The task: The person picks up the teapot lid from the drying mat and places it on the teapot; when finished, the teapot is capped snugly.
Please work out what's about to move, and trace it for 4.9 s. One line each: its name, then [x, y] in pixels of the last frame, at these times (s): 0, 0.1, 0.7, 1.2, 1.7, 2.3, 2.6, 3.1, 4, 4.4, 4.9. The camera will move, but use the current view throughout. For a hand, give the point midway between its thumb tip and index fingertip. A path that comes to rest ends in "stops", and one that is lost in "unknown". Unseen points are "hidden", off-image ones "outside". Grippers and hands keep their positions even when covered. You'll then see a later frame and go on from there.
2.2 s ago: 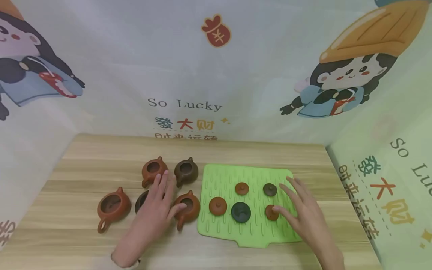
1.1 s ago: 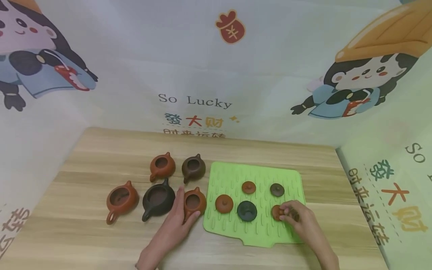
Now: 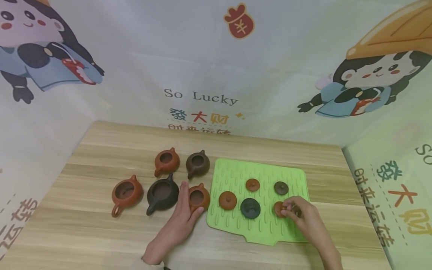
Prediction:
small red clay teapot lid: [280, 209] [279, 209] [265, 201] [244, 196] [227, 194] [216, 190] [206, 191] [197, 194] stops
right hand: [271, 204] [271, 204] [258, 198] [238, 194] [224, 190] [212, 187] [204, 187] [196, 189] [194, 191] stops

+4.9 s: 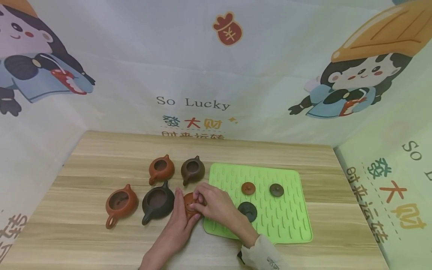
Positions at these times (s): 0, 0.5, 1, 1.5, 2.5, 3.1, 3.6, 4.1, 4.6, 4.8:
black teapot lid: [247, 211] [247, 211] [247, 211] [246, 212] [246, 210] [245, 209] [241, 206] [228, 201] [215, 197] [210, 196]
left hand: [187, 195] [168, 190] [150, 192] stops
right hand: [190, 198] [190, 197] [233, 198] [241, 205] [241, 207] [241, 207] [238, 204] [225, 198] [213, 195] [209, 195]

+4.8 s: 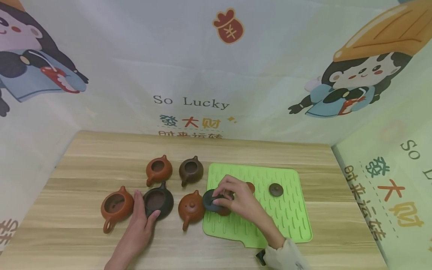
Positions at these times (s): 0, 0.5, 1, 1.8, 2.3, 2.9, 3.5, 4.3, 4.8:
black teapot lid: [213, 200] [204, 199] [198, 200] [187, 197] [179, 193] [168, 192] [160, 194] [156, 195] [154, 197]
right hand: [208, 196] [201, 194] [195, 195] [184, 191] [177, 188] [166, 187] [158, 187] [155, 188] [154, 190]

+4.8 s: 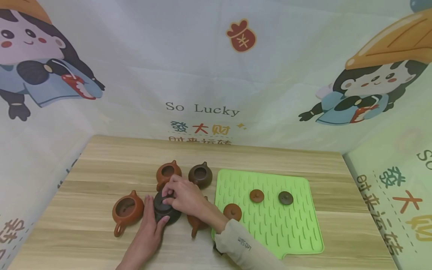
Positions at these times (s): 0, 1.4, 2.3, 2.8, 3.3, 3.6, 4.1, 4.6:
large red clay teapot lid: [232, 212] [232, 212] [232, 213] [232, 214] [232, 211] [228, 207] [225, 203] [219, 201]
left hand: [159, 199] [159, 199] [127, 200] stops
right hand: [163, 194] [164, 197] [224, 205] [226, 206] [226, 204] [223, 200] [219, 197] [214, 195]

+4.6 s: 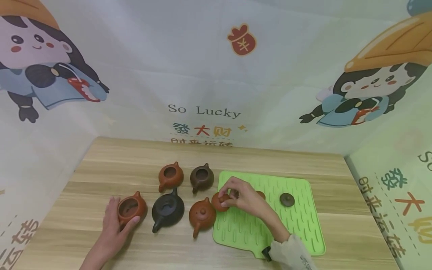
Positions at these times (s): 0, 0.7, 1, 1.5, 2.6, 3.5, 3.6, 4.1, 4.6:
large red clay teapot lid: [221, 202] [212, 200] [208, 200] [196, 201] [176, 201] [147, 202] [144, 202] [136, 199] [131, 202]
right hand: [216, 196] [207, 195] [203, 195] [192, 195] [172, 196] [145, 198] [142, 197] [134, 194] [130, 197]

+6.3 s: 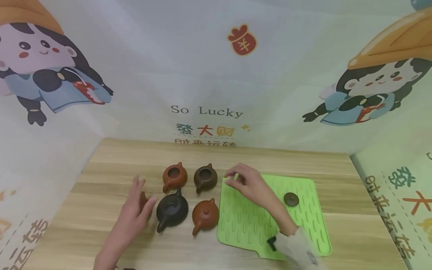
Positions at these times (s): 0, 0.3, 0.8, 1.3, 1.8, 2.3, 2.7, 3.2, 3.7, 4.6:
left hand: [151, 183] [189, 172] [197, 171] stops
right hand: [219, 177] [278, 185] [284, 198] [283, 197] [283, 197] [283, 197] [278, 194] [277, 194] [278, 195] [273, 191]

